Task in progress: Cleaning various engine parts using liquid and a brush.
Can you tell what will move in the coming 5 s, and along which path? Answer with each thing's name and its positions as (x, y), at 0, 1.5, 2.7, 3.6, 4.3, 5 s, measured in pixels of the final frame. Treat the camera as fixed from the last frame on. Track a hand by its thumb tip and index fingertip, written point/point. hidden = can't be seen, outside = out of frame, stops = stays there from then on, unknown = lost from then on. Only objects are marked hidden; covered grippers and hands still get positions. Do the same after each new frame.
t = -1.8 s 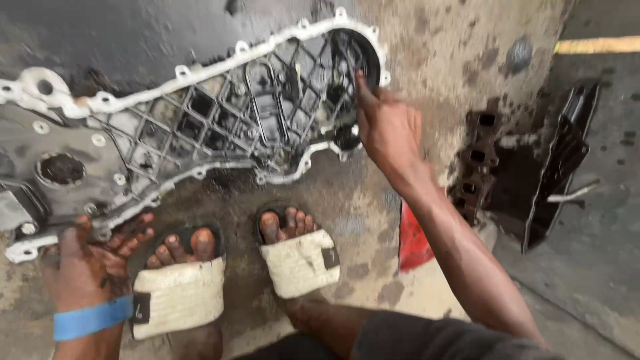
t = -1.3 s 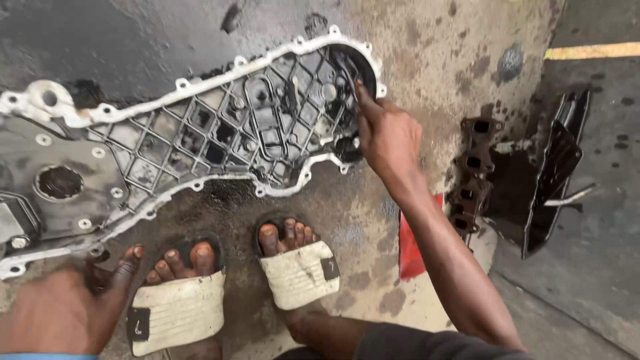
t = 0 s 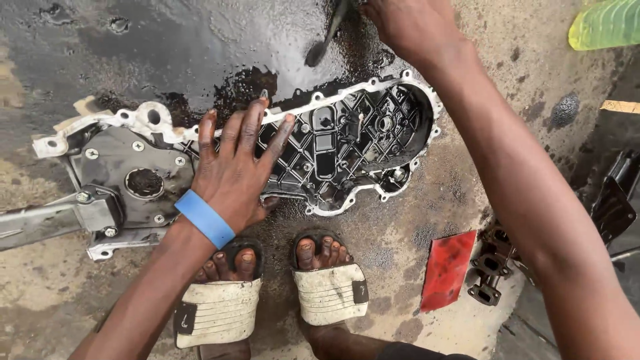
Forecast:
aluminium engine timing cover: (225, 165) (250, 168) (258, 140) (262, 156) (268, 156) (266, 164)
olive-yellow toothbrush: (334, 24) (415, 150) (417, 101) (404, 126) (421, 106) (427, 121)
left hand: (261, 215)/(288, 117) (278, 214)/(304, 116) (276, 223)/(301, 125) (280, 210)/(302, 110) (277, 212)/(302, 113) (281, 215)/(302, 116)
right hand: (360, 5)/outside (431, 191)/(424, 161) (410, 165)/(404, 147) (409, 160)/(406, 139) (432, 143)/(423, 124) (431, 150)/(420, 139)

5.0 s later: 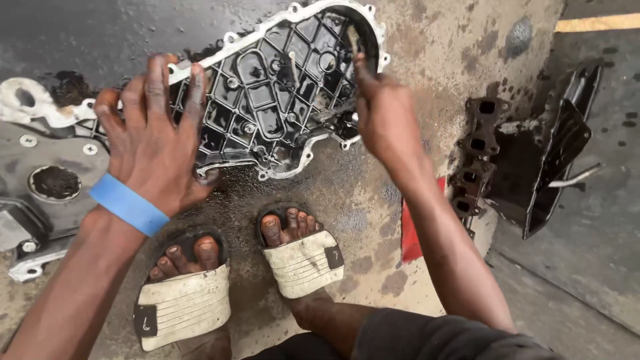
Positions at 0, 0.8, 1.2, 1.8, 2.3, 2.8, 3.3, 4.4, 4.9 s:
aluminium engine timing cover: (172, 135) (172, 121) (174, 132) (167, 145) (175, 132) (181, 136) (180, 137) (175, 128) (173, 120)
olive-yellow toothbrush: (357, 50) (371, 43) (362, 91) (357, 107) (364, 82) (355, 68) (338, 70) (327, 72) (313, 55)
left hand: (213, 190)/(195, 68) (210, 193)/(202, 70) (214, 192)/(202, 71) (213, 190)/(200, 72) (216, 192)/(207, 74) (216, 198)/(212, 77) (218, 197)/(206, 77) (222, 185)/(202, 64) (226, 189)/(206, 67)
right hand: (366, 84)/(355, 74) (390, 73)/(391, 79) (376, 112)/(371, 114) (373, 126)/(362, 111) (376, 116)/(371, 106) (364, 101)/(361, 96) (360, 111)/(346, 74) (356, 113)/(339, 86) (342, 100)/(326, 69)

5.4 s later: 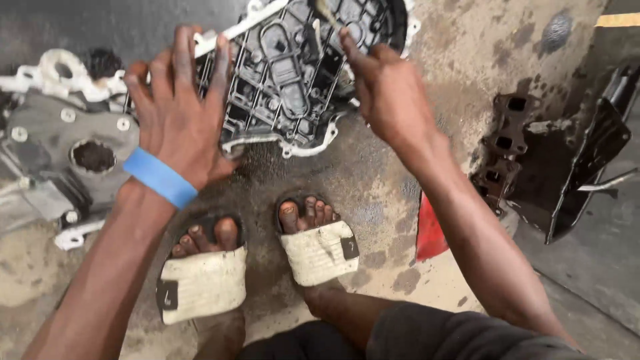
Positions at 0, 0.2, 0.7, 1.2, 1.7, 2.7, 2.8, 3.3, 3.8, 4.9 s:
aluminium engine timing cover: (198, 110) (198, 111) (194, 111) (196, 106) (196, 116) (205, 128) (209, 112) (211, 116) (201, 125) (213, 125)
olive-yellow toothbrush: (334, 22) (340, 51) (332, 61) (349, 42) (354, 84) (379, 92) (372, 77) (415, 68) (431, 69) (408, 63)
left hand: (236, 173)/(224, 52) (231, 173)/(218, 47) (234, 175)/(227, 54) (233, 176)/(226, 53) (230, 179)/(219, 54) (237, 184)/(229, 60) (238, 180)/(233, 62) (232, 183)/(241, 68) (234, 179)/(239, 61) (241, 177)/(240, 61)
right hand: (363, 65)/(349, 50) (370, 87)/(352, 62) (359, 101)/(338, 78) (373, 85)/(365, 80) (372, 115)/(362, 92) (418, 88)/(402, 84) (412, 74)/(387, 78) (447, 68)/(441, 62) (438, 78)/(462, 66) (409, 59)/(390, 56)

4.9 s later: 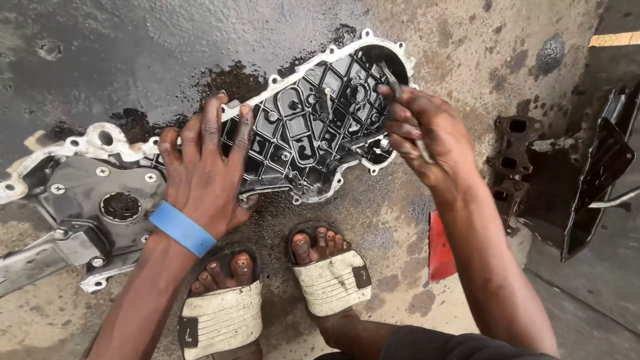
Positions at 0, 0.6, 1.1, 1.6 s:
olive-yellow toothbrush: (402, 100) (346, 99) (317, 126) (316, 132)
left hand: (243, 213)/(240, 105) (243, 217)/(238, 110) (249, 205)/(246, 104) (256, 204)/(248, 99)
right hand: (403, 96)/(384, 94) (363, 127)/(350, 100) (331, 164)/(326, 148) (333, 169)/(324, 147)

